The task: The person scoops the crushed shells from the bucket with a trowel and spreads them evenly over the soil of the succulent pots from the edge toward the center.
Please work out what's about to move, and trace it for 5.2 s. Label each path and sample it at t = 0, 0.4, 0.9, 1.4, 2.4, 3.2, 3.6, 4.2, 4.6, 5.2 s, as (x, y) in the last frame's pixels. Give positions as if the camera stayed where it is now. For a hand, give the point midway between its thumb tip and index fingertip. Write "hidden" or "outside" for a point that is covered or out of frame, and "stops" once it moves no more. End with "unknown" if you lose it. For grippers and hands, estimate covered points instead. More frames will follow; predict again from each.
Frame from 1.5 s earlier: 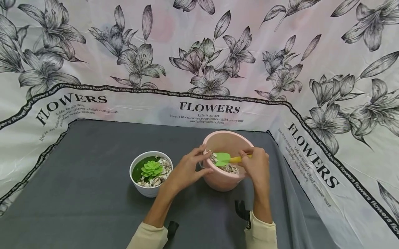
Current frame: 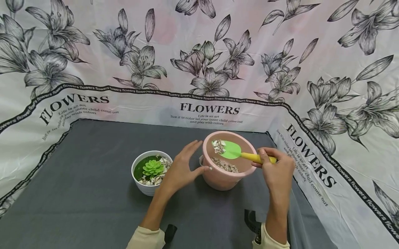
green trowel with yellow handle: (243, 155) (238, 153) (223, 153) (210, 155) (183, 162) (164, 165) (160, 161) (163, 155) (181, 147) (244, 143)
left hand: (209, 154) (200, 149) (189, 149) (176, 152) (154, 162) (149, 174) (146, 176) (145, 179) (145, 175) (188, 152)
right hand: (262, 148) (257, 147) (244, 145) (229, 147) (199, 153) (174, 163) (170, 164) (177, 160) (196, 149) (256, 145)

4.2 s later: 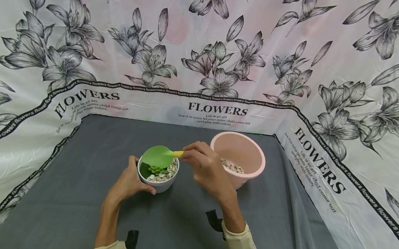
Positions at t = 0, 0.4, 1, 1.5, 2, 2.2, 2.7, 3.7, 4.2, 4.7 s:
green trowel with yellow handle: (173, 154) (191, 146) (253, 145) (246, 160) (242, 159) (239, 160) (242, 159) (252, 160) (245, 161) (237, 161)
left hand: (154, 176) (153, 172) (197, 151) (226, 161) (224, 162) (224, 163) (224, 162) (220, 156) (210, 157) (203, 158)
right hand: (187, 158) (205, 149) (265, 147) (254, 159) (253, 160) (249, 156) (258, 152) (272, 155) (267, 155) (259, 154)

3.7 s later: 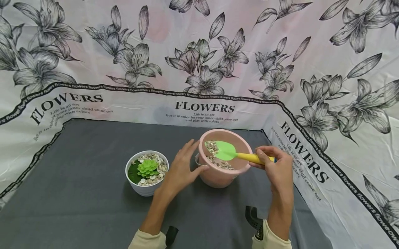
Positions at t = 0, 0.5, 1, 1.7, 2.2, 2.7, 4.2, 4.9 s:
green trowel with yellow handle: (239, 156) (232, 157) (224, 157) (210, 157) (204, 156) (197, 155) (161, 159) (196, 143)
left hand: (207, 154) (198, 156) (190, 157) (176, 156) (167, 156) (158, 158) (140, 175) (142, 171)
right hand: (258, 150) (253, 151) (245, 149) (232, 148) (225, 147) (216, 146) (173, 160) (215, 144)

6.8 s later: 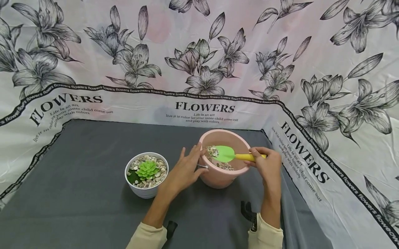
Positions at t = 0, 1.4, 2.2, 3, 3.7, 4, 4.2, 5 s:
green trowel with yellow handle: (237, 156) (236, 159) (225, 159) (213, 159) (197, 160) (186, 161) (176, 163) (160, 164)
left hand: (210, 159) (203, 158) (184, 158) (171, 159) (155, 163) (144, 167) (141, 170) (141, 174)
right hand: (253, 148) (257, 150) (247, 149) (234, 149) (218, 149) (204, 150) (193, 153) (172, 164)

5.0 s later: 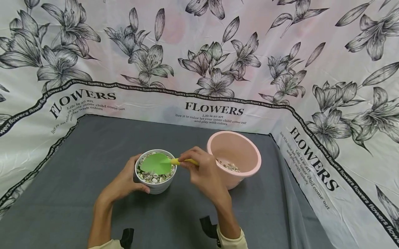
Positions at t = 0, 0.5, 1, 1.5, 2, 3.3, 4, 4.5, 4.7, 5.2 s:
green trowel with yellow handle: (172, 161) (186, 151) (242, 145) (243, 162) (239, 161) (249, 158) (242, 159) (235, 158) (230, 158) (218, 158)
left hand: (151, 171) (152, 172) (153, 170) (207, 150) (220, 160) (219, 157) (212, 153) (201, 154) (194, 154) (181, 157)
right hand: (183, 162) (201, 154) (254, 145) (252, 156) (250, 159) (268, 153) (263, 153) (258, 151) (254, 152) (241, 151)

